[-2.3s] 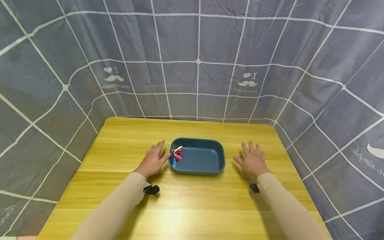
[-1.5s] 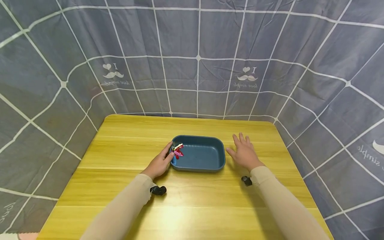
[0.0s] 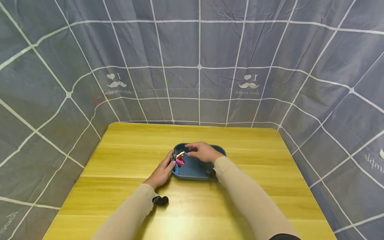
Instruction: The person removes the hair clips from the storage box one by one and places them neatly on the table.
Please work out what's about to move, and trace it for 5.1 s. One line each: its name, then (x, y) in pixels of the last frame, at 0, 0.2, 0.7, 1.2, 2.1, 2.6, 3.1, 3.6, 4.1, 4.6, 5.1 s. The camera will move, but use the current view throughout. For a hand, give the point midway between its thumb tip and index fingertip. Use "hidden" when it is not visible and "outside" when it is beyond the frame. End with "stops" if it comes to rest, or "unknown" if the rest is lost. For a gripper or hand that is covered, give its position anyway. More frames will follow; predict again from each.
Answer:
dark red hair clip: (182, 155) (182, 155) (182, 155) (183, 158) (184, 158) (185, 158) (185, 157) (186, 154) (191, 144) (211, 137) (235, 145)
right hand: (184, 151) (182, 153) (180, 158) (180, 160) (181, 163) (182, 164) (182, 160) (184, 155) (188, 146) (209, 137) (233, 145)

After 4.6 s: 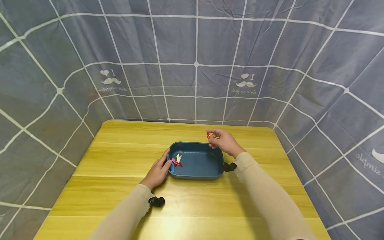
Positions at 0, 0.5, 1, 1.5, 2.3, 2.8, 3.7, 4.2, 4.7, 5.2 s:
dark red hair clip: (208, 136) (232, 143) (231, 152) stops
right hand: (205, 136) (229, 144) (229, 152) (230, 153) (230, 152) (229, 153) (228, 141) (196, 139) (178, 151) (175, 160)

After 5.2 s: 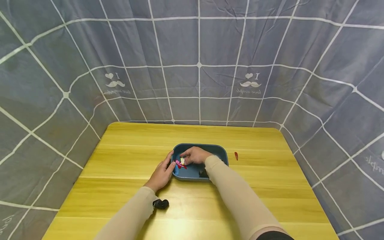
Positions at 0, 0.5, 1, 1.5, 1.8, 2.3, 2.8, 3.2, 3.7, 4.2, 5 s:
white hair clip: (182, 161) (182, 162) (182, 162) (183, 162) (184, 161) (184, 161) (185, 153) (192, 147) (208, 138) (235, 138) (246, 155)
right hand: (180, 161) (180, 162) (180, 162) (180, 163) (180, 164) (181, 163) (184, 156) (188, 147) (204, 138) (232, 138) (243, 155)

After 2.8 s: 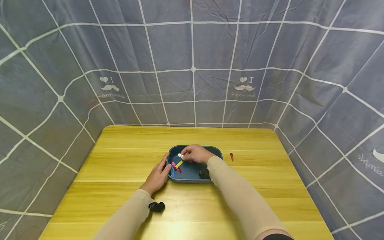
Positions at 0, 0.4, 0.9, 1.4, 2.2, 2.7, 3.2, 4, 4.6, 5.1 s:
white hair clip: (181, 155) (188, 149) (203, 139) (230, 139) (241, 156) stops
right hand: (179, 158) (183, 149) (199, 140) (227, 139) (238, 156) (235, 156) (236, 156) (235, 156) (236, 153) (214, 141)

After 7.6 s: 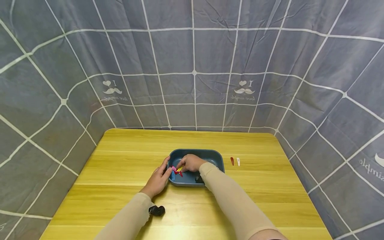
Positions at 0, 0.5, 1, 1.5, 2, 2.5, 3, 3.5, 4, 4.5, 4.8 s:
yellow hair clip: (179, 169) (179, 169) (178, 169) (179, 167) (186, 163) (196, 151) (228, 144) (249, 154) (247, 159) stops
right hand: (176, 172) (177, 171) (177, 170) (178, 167) (184, 163) (193, 152) (226, 144) (246, 155) (244, 159) stops

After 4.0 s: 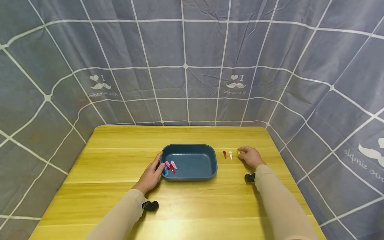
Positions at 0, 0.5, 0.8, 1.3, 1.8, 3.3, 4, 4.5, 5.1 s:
right hand: (236, 154) (235, 154) (235, 155) (235, 155) (235, 154) (232, 148) (179, 154) (168, 168) (169, 170)

